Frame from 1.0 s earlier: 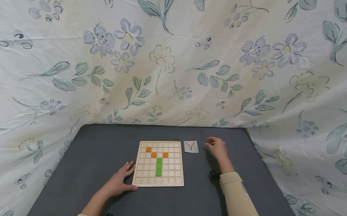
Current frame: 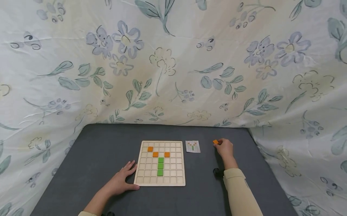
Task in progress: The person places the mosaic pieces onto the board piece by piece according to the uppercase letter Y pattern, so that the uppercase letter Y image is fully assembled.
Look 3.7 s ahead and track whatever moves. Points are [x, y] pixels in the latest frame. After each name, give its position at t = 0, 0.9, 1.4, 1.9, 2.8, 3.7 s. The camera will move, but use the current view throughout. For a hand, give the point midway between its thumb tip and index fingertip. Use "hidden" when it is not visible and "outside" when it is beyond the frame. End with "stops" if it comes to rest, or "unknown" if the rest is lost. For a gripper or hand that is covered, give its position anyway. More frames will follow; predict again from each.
orange square mosaic tile: [216, 142] [206, 141] [197, 141] [189, 144] [177, 148] [175, 153]
right hand: [218, 143] [209, 142] [199, 143] [191, 145] [178, 149] [175, 153]

